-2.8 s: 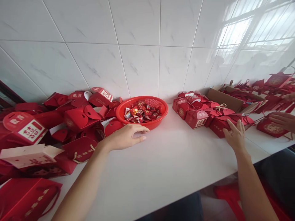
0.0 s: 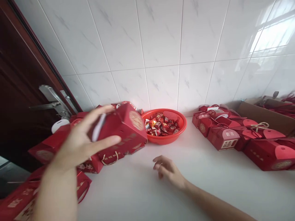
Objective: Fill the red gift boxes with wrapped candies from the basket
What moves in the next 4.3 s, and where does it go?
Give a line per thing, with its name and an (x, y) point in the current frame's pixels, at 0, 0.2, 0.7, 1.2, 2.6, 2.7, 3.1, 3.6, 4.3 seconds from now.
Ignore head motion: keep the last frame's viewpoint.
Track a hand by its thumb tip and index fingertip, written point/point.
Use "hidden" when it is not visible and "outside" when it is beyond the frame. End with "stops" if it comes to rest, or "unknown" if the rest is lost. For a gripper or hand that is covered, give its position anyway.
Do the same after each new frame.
small red gift box with gold emblem: (121, 131) (153, 143) (162, 153) (160, 159) (162, 163) (163, 163) (162, 164) (161, 166) (162, 162)
left hand: (126, 139)/(118, 111) (154, 152)/(153, 131) (158, 145)/(158, 147) (152, 145)/(159, 146) (160, 171)/(161, 159) (159, 171)/(163, 148) (160, 169)/(160, 139) (153, 168)/(157, 143) (152, 147)/(152, 138)
right hand: (156, 166)/(154, 164) (174, 145)/(167, 142) (171, 148)/(166, 143) (166, 164)/(160, 146) (174, 159)/(177, 154) (175, 160)/(173, 155) (167, 173)/(163, 146) (169, 169)/(164, 144) (171, 159)/(168, 140)

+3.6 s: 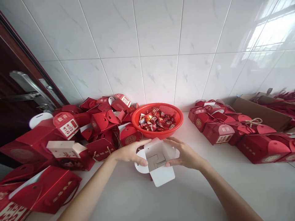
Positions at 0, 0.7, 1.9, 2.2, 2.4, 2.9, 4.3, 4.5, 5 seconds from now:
red and pink wrapped candies: hidden hidden hidden (175, 129) (180, 131) (181, 133) (178, 139) stops
left hand: (148, 165)/(153, 139) (148, 144)/(148, 134) (165, 120)/(169, 115) (176, 135)/(184, 131) (168, 124)/(175, 118) (160, 125)/(159, 124) (153, 132)/(159, 131) (156, 127)/(161, 124) (160, 119)/(161, 116)
right hand: (164, 166)/(160, 140) (167, 156)/(164, 136) (176, 134)/(172, 135) (181, 130)/(175, 132) (183, 131)/(179, 133) (183, 134)/(180, 135) (178, 137)/(178, 138) stops

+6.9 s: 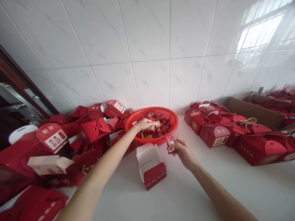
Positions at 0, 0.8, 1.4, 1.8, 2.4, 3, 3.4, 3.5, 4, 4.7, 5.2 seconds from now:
red and pink wrapped candies: (171, 145) (171, 145) (171, 146) (170, 145) (170, 145) (170, 145) (173, 139) (173, 130) (158, 120) (162, 119) (162, 120)
yellow wrapped candy: hidden hidden hidden hidden (150, 136) (154, 131) (157, 126) (157, 123) (151, 113) (159, 114) (160, 114)
right hand: (171, 144)/(172, 144) (171, 145)/(173, 145) (171, 145)/(173, 145) (171, 145)/(172, 145) (171, 145)/(172, 145) (171, 145)/(173, 145) (174, 138)/(175, 138) (173, 130)/(176, 131) (155, 116)/(158, 116) (158, 114)/(161, 114) (160, 114)/(164, 115)

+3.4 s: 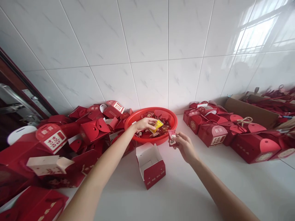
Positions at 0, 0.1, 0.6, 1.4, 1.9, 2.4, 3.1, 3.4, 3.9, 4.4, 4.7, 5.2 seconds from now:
red and pink wrapped candies: (172, 138) (172, 129) (157, 120) (161, 119) stops
yellow wrapped candy: (156, 126) (156, 123) (150, 113) (158, 114) (159, 114) (159, 114) (160, 113) (160, 114) (160, 114) (161, 114) stops
left hand: (156, 130)/(159, 122) (156, 127)/(158, 121) (152, 115)/(153, 111) (151, 115)/(154, 116) (153, 128)/(153, 129) (152, 118)/(152, 118) (148, 120)/(147, 120) (154, 129)/(153, 128) (156, 124)/(155, 121) (158, 124)/(158, 123) (161, 126)/(160, 124) (162, 123)/(161, 123)
right hand: (173, 137)/(174, 137) (172, 129)/(174, 130) (155, 116)/(157, 116) (157, 114)/(161, 114) (159, 114)/(163, 115) (159, 114)/(162, 115) (160, 113)/(163, 113) stops

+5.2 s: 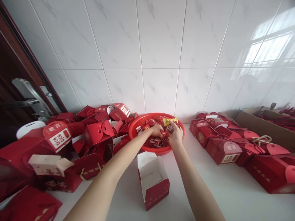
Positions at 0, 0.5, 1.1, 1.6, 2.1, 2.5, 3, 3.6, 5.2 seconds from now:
red and pink wrapped candies: (170, 128) (170, 128) (171, 128) (169, 126) (164, 134) (155, 147) (152, 157) (148, 184) hidden
yellow wrapped candy: (170, 121) (170, 122) (171, 122) (164, 121) (151, 148) (144, 161) (144, 170) (155, 182) (155, 182)
left hand: (168, 131)/(167, 131) (163, 123)/(168, 118) (160, 131)/(159, 131) (154, 125)/(158, 119) (150, 155)/(150, 157) (141, 175)/(139, 174) (139, 179)/(144, 170) (140, 180)/(143, 167) (137, 190)/(146, 164)
right hand: (170, 121)/(172, 122) (169, 121)/(171, 121) (171, 121)/(174, 122) (166, 119)/(167, 118) (155, 147)/(155, 139) (149, 161)/(146, 159) (149, 169)/(148, 171) (141, 160)/(140, 163) (165, 182)/(166, 173)

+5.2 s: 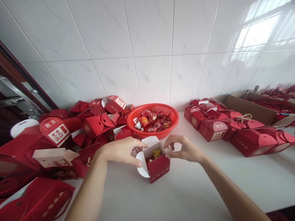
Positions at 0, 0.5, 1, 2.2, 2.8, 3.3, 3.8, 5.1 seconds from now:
small red gift box with gold emblem: (156, 162) (163, 166) (166, 169) (167, 158) (167, 157) (166, 158) (194, 153) (226, 145)
left hand: (141, 166)/(147, 147) (154, 169)/(157, 154) (162, 161)/(169, 145) (166, 156)/(159, 153) (168, 156)/(166, 146) (166, 156)/(166, 146) (171, 160)/(171, 144) (158, 156)/(162, 142)
right hand: (164, 157)/(164, 151) (168, 154)/(165, 146) (169, 152)/(165, 138) (168, 147)/(167, 146) (168, 154)/(167, 147) (169, 166)/(164, 147) (194, 157)/(194, 142) (224, 143)/(219, 140)

